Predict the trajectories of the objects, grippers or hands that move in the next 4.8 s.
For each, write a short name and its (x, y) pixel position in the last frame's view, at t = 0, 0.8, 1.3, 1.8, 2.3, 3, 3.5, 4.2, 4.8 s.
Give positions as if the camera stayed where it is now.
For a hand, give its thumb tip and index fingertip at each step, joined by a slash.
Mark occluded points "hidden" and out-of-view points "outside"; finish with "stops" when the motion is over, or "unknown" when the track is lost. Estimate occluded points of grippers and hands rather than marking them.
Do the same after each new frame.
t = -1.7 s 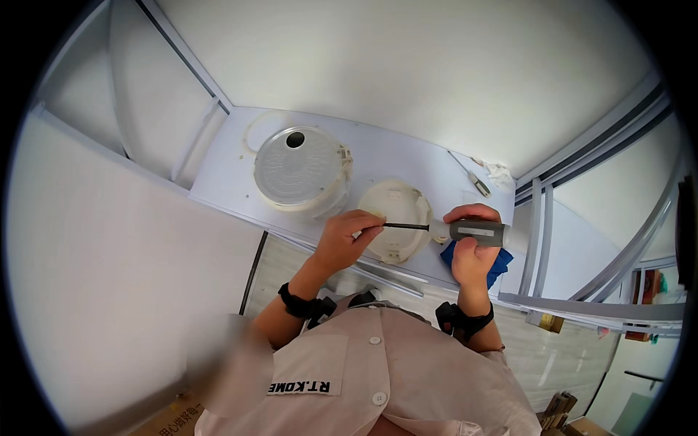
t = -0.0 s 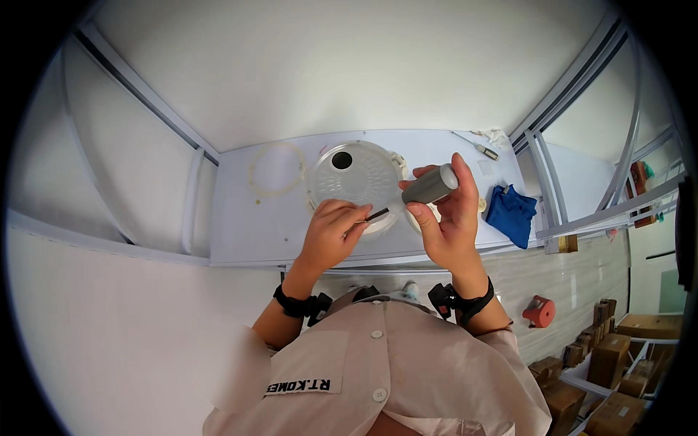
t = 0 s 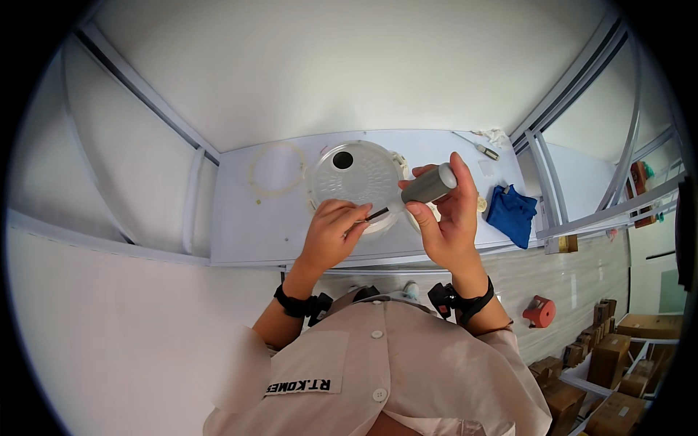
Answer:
large gray-handled screwdriver: (417, 193) (400, 199) (387, 197) (381, 201) (372, 205) (376, 206) (376, 206) (381, 205) (382, 213)
left hand: (366, 224)/(369, 210) (368, 230)/(366, 218) stops
right hand: (407, 208)/(445, 152) (386, 215)/(411, 164) (381, 204)/(385, 163) (361, 216)/(366, 171) (357, 222)/(352, 180) (365, 210)/(361, 171) (361, 223)/(359, 179) (363, 222)/(361, 184) (379, 226)/(365, 196)

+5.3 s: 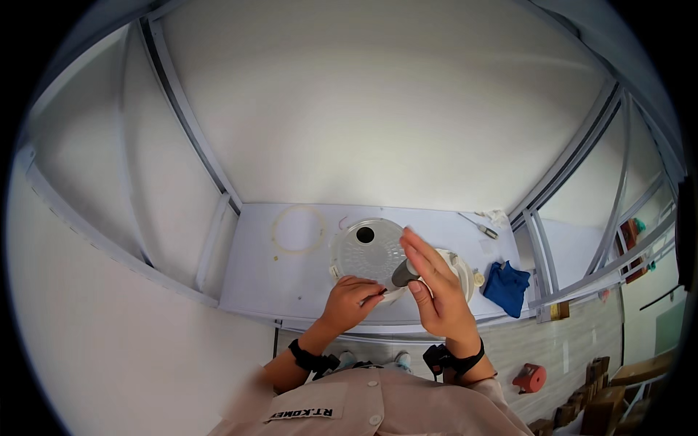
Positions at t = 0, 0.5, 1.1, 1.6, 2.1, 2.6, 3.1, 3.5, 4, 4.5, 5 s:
large gray-handled screwdriver: (401, 277) (394, 283) (389, 281) (386, 276) (438, 268) (390, 304) (419, 279) (420, 284) (412, 288) (420, 285) (485, 275)
left hand: (381, 297)/(380, 290) (381, 298)/(378, 290) (380, 298)/(377, 292) (380, 297)/(377, 291) (365, 291)/(361, 267) (355, 293)/(348, 263) (360, 305)/(359, 290) (367, 301)/(364, 287) (372, 297)/(370, 289) (388, 298)/(384, 292) (428, 306)/(434, 297)
right hand: (391, 293)/(399, 258) (386, 299)/(395, 260) (394, 285)/(386, 262) (388, 284)/(390, 258) (428, 275)/(442, 236) (372, 306)/(380, 285) (405, 277)/(413, 272) (405, 282)/(412, 273) (395, 292)/(402, 284) (410, 284)/(411, 274) (477, 282)/(477, 262)

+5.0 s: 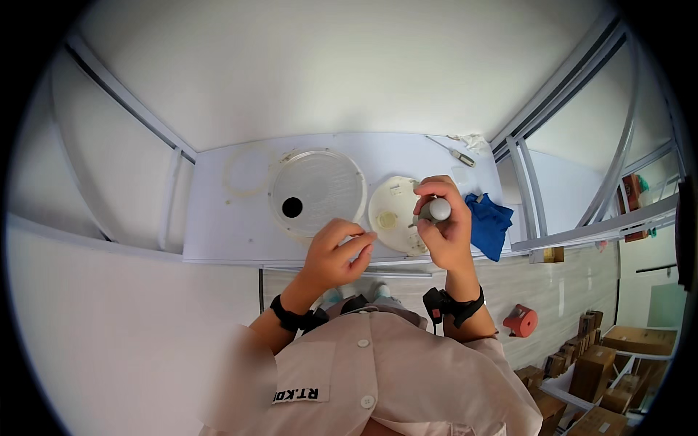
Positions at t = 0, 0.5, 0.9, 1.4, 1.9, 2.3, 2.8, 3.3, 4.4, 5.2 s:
large gray-handled screwdriver: (431, 213) (487, 224) (490, 224) (491, 217) (482, 200) (472, 197) (464, 198) (454, 202) (365, 197) (358, 203)
left hand: (368, 246)/(372, 236) (395, 222)/(395, 213) (391, 219)/(390, 218) (405, 214)/(403, 213) (392, 225)/(392, 217) (383, 229)/(382, 221) (374, 231)/(377, 225) (360, 232)/(362, 227) (334, 231)/(332, 216) (338, 234)/(333, 222)
right hand: (422, 221)/(418, 195) (474, 232)/(480, 214) (476, 232)/(481, 217) (479, 228)/(484, 207) (514, 200)/(506, 167) (511, 195)/(503, 165) (506, 194)/(497, 166) (489, 191)/(491, 166) (352, 212)/(366, 153) (333, 218)/(350, 166)

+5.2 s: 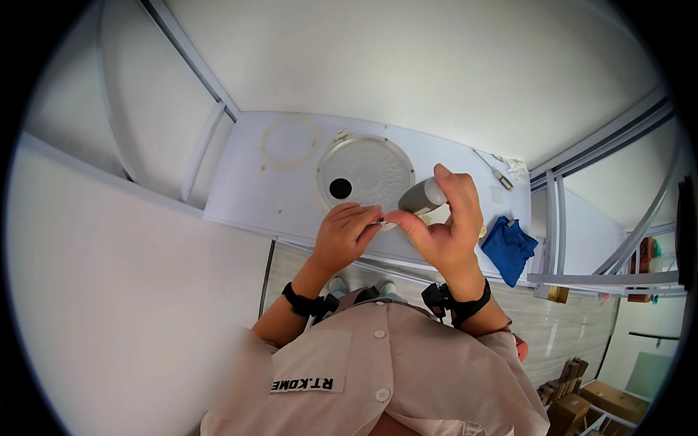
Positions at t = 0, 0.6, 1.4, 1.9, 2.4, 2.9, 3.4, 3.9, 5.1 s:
large gray-handled screwdriver: (412, 201) (411, 196) (414, 200) (404, 190) (395, 197) (400, 203) (402, 206) (410, 201) (401, 205)
right hand: (392, 211)/(428, 165) (385, 207)/(428, 158) (404, 207)/(425, 165) (399, 198)/(403, 159) (378, 212)/(380, 169) (385, 221)/(391, 175) (386, 224)/(400, 175) (387, 221)/(403, 176) (386, 215)/(393, 179)

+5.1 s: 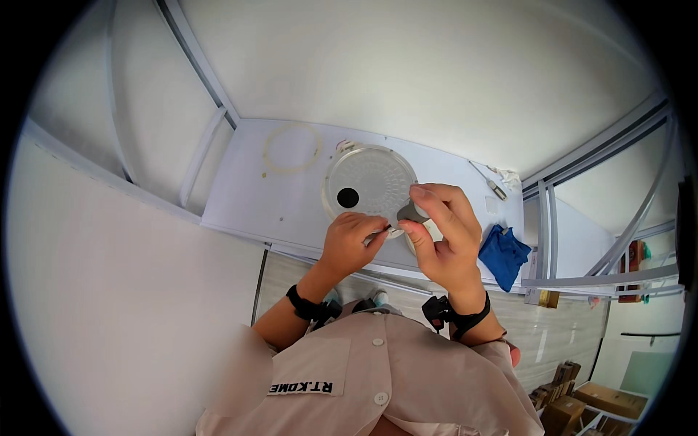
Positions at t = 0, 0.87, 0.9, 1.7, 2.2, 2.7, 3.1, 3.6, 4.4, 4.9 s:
large gray-handled screwdriver: (410, 214) (455, 220) (466, 221) (525, 259) (522, 262) (510, 251) (511, 240) (480, 219) (400, 216) (391, 220)
left hand: (385, 232)/(383, 226) (385, 234)/(383, 224) (387, 234)/(386, 224) (436, 242)/(440, 233) (422, 230)/(420, 228) (436, 235)/(434, 233) (448, 236)/(448, 230) (382, 228)/(377, 223) (343, 222)/(345, 216) (343, 224)/(347, 217)
right hand: (401, 222)/(412, 188) (441, 229)/(475, 183) (452, 228)/(485, 186) (524, 258)/(538, 239) (518, 266)/(528, 239) (498, 260)/(512, 231) (502, 247)/(517, 217) (479, 231)/(499, 186) (391, 226)/(430, 187) (371, 225)/(411, 187)

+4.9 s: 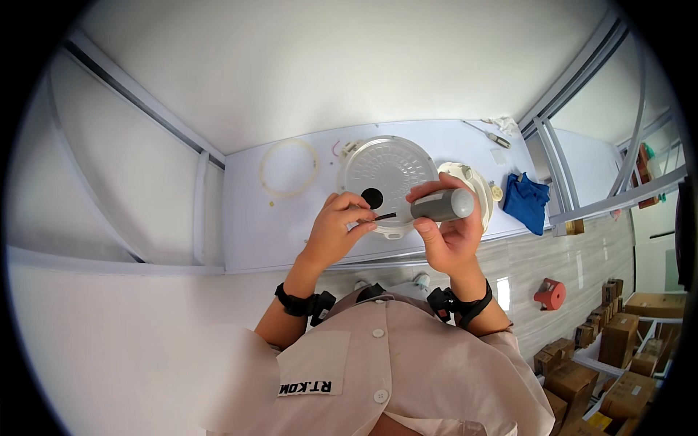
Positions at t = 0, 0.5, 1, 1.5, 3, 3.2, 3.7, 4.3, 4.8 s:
large gray-handled screwdriver: (423, 209) (420, 206) (414, 205) (412, 206) (399, 202) (400, 198) (405, 192) (387, 198) (392, 195)
right hand: (411, 223)/(438, 173) (405, 222)/(432, 171) (388, 227)/(437, 168) (377, 222)/(440, 180) (386, 215)/(388, 176) (385, 208)/(394, 164) (399, 202)/(408, 151) (390, 212)/(382, 168) (384, 216)/(384, 166)

